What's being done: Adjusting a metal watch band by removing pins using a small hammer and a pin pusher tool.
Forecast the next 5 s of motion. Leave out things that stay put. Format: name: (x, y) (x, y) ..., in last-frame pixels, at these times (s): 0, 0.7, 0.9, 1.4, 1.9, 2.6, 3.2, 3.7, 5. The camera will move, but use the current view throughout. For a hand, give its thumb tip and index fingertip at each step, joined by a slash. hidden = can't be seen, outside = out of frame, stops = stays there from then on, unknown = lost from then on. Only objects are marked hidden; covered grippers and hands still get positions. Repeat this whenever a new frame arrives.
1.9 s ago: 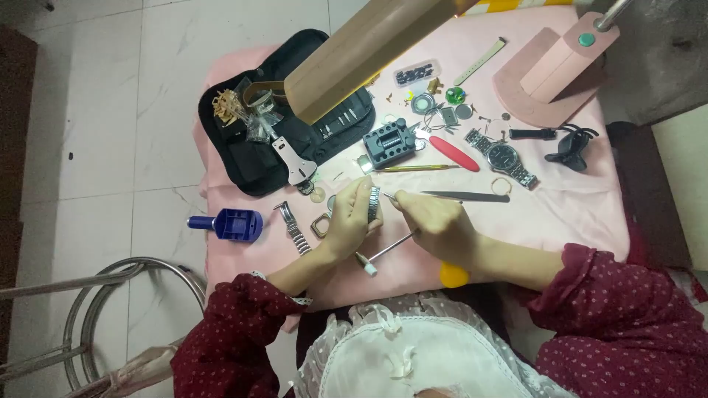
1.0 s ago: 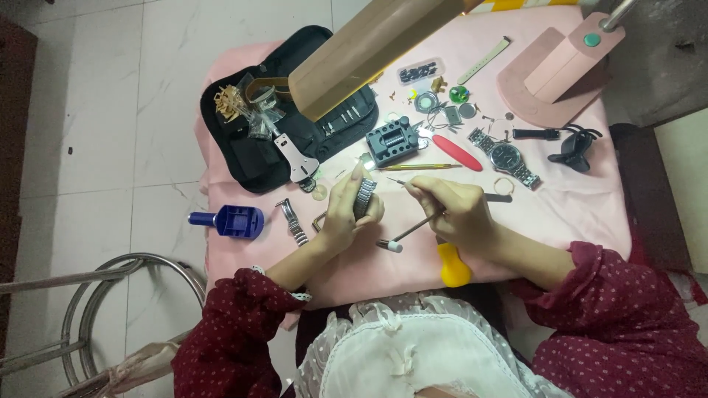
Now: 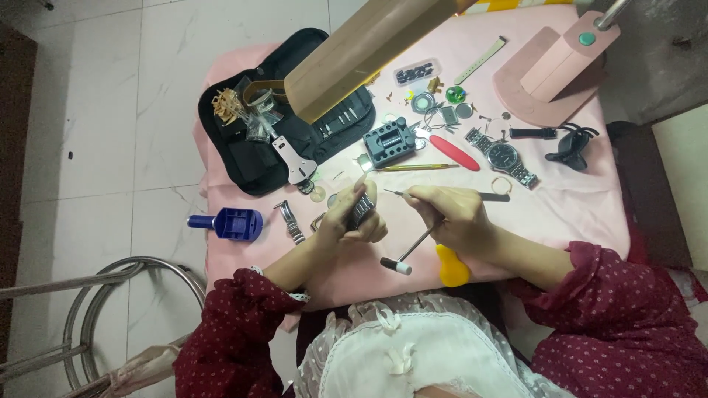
silver metal watch band piece: (361, 210) (368, 195) (371, 198) (375, 204) (374, 202) (372, 202) (377, 203) (379, 202) (365, 209)
small watchmaker hammer: (416, 245) (408, 245) (405, 244) (399, 258) (399, 256) (405, 255) (412, 253) (403, 253) (427, 213)
thin metal pin pusher: (398, 193) (391, 189) (391, 190) (389, 197) (388, 196) (388, 194) (389, 196) (388, 193) (418, 164)
left hand: (357, 182)/(370, 209) (357, 170)/(375, 197) (364, 173)/(382, 192) (369, 178)/(385, 204) (368, 175)/(378, 207) (363, 177)/(375, 207) (370, 174)/(383, 210) (371, 177)/(376, 205) (357, 177)/(371, 209)
right hand: (410, 198)/(405, 196) (406, 197)/(397, 189) (403, 198)/(393, 189) (397, 207)/(386, 198) (398, 205)/(389, 195) (396, 203)/(388, 190) (398, 206)/(389, 191) (398, 203)/(388, 193) (424, 168)/(423, 169)

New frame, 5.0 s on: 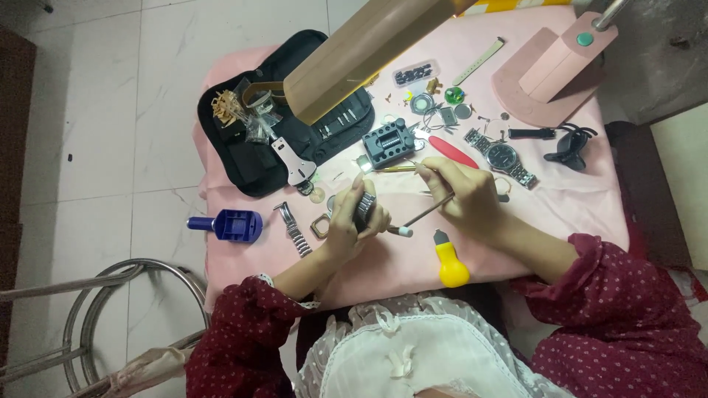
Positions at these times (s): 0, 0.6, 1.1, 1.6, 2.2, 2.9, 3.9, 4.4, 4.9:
silver metal watch band piece: (364, 210) (361, 203) (362, 194) (363, 194) hidden hidden (384, 172) (388, 183) (389, 182)
small watchmaker hammer: (425, 213) (414, 218) (415, 217) (413, 214) (467, 182) stops
thin metal pin pusher: (416, 165) (410, 180) (410, 191) (411, 195) (419, 198) stops
yellow-handled pry knife: (450, 263) (450, 263) (450, 263) (450, 263) (450, 263) (456, 265) (434, 174) (433, 186) (433, 184)
left hand: (356, 178)/(370, 210) (354, 177)/(366, 206) (354, 173)/(371, 195) (362, 167)/(377, 177) (397, 166)/(407, 187) (387, 157)/(400, 176) (376, 155)/(389, 184) (382, 159)/(391, 187) (384, 165)/(391, 186)
right hand: (422, 168)/(422, 170) (417, 181)/(414, 179) (412, 196)/(412, 181) (414, 220)/(416, 191) (463, 115)/(463, 107) (445, 274)/(446, 247) (419, 175)/(406, 157) (411, 181)/(392, 159) (412, 182)/(394, 160)

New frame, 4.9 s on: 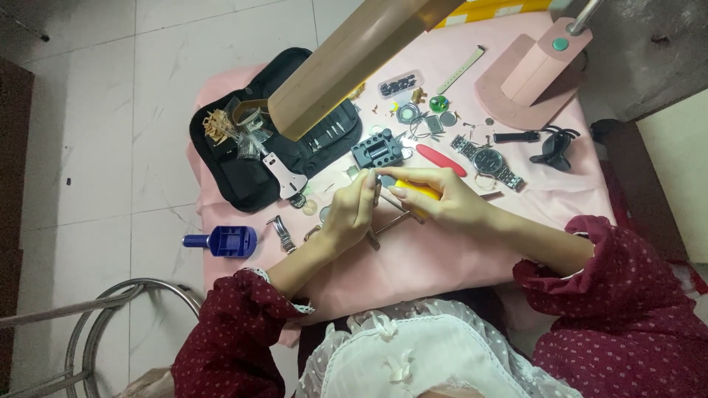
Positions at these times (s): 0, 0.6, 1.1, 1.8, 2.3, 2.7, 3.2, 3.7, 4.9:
silver metal watch band piece: (376, 192) (377, 187) (376, 183) (382, 184) (386, 184) (385, 183) (382, 179) (381, 177) (362, 216)
yellow-handled pry knife: (414, 193) (405, 204) (403, 212) (404, 213) (403, 212) (403, 216) (400, 212) (404, 201) (378, 203)
left hand: (370, 176)/(379, 196) (369, 186)/(380, 193) (377, 201)/(385, 195) (405, 206)/(388, 184) (406, 203)/(395, 195) (399, 190)/(395, 196) (391, 181)/(394, 192) (382, 179)/(389, 204) (381, 259)/(371, 229)
right hand: (397, 192)/(379, 171) (391, 193)/(377, 170) (390, 197)/(374, 171) (396, 193)/(381, 168) (410, 184)/(384, 165) (407, 178)/(386, 166) (407, 173)/(382, 163) (402, 173)/(382, 165) (356, 200)/(366, 197)

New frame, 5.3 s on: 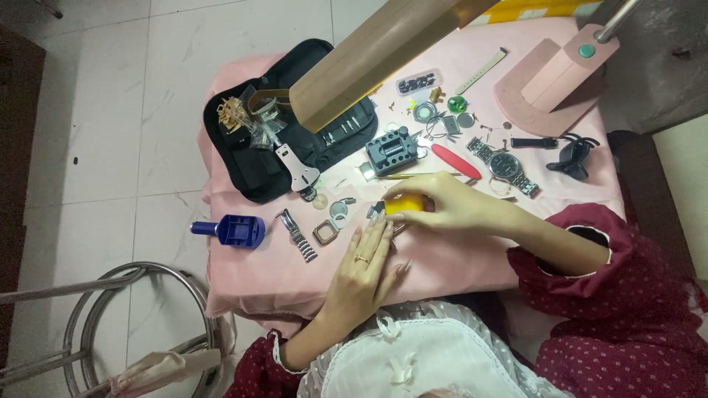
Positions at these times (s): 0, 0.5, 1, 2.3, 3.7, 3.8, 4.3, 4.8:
silver metal watch band piece: (382, 218) (387, 216) (387, 216) (387, 216) (405, 198) (404, 198) (405, 204) (415, 197)
yellow-handled pry knife: (402, 205) (398, 196) hidden (462, 193) stops
dark slotted watch holder block: (392, 151) (392, 151) (392, 151) (392, 169) (398, 167) stops
left hand: (405, 263)/(393, 228) (387, 253)/(374, 219) (371, 182)/(369, 143) (386, 189)/(386, 150) stops
right hand: (392, 216)/(379, 194) (376, 190)/(391, 191) (421, 191)/(426, 177) (402, 172)/(403, 162) (403, 206)/(413, 191) (406, 208)/(410, 192) (407, 212)/(396, 187) (415, 206)/(393, 188)

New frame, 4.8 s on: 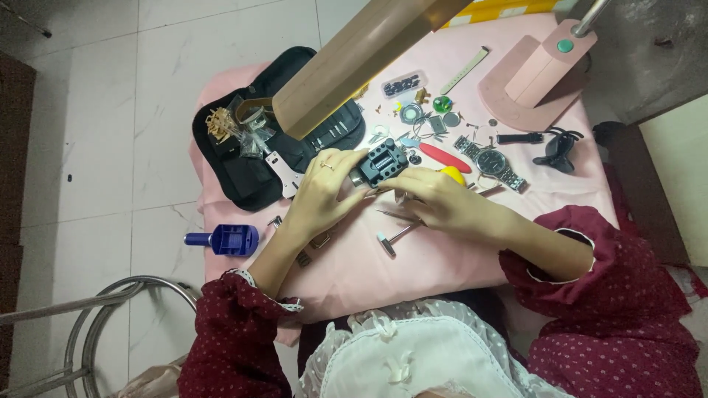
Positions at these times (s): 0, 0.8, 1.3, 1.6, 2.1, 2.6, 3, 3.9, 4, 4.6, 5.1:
silver metal watch band piece: (400, 197) (383, 190) (381, 183) (384, 180) (400, 199) (400, 183) (393, 186) (394, 185) (394, 185) (407, 186) (390, 166)
left hand: (370, 189)/(368, 150) (384, 204)/(386, 188) (378, 191)/(369, 185) (379, 188)/(368, 183) (393, 203)/(398, 185) (395, 203)/(398, 182) (376, 186)/(393, 179) (371, 180)/(394, 174) (370, 181)/(391, 173) (385, 195)/(379, 145) (380, 194)/(377, 146)
right hand: (401, 206)/(378, 189) (389, 200)/(379, 171) (397, 184)/(390, 167) (400, 177)/(396, 162) (397, 183)/(395, 177) (406, 157)/(404, 172) (406, 157)/(400, 166) (410, 150)/(401, 165) (409, 149)/(402, 165) (394, 169)/(400, 165) (387, 166)/(391, 158)

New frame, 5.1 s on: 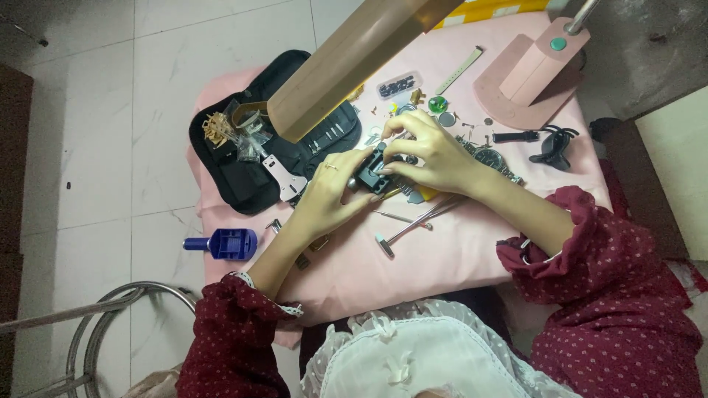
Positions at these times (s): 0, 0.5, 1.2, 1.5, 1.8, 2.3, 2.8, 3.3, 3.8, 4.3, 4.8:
left hand: (376, 196)/(372, 148) (378, 199)/(381, 153) (377, 197)/(394, 146) (377, 199)/(390, 153) (377, 198)/(390, 152) (377, 199)/(391, 152) (378, 199)/(391, 152) (378, 200)/(391, 152) (377, 202)/(388, 141) stops
right hand: (382, 168)/(386, 160) (392, 172)/(397, 138) (394, 177)/(399, 131) (394, 179)/(398, 130) (394, 178)/(399, 130) (394, 175)/(414, 146) (395, 175)/(413, 149) (398, 180)/(411, 157) (390, 172)/(409, 154) (394, 175)/(405, 173) (391, 172)/(400, 169)

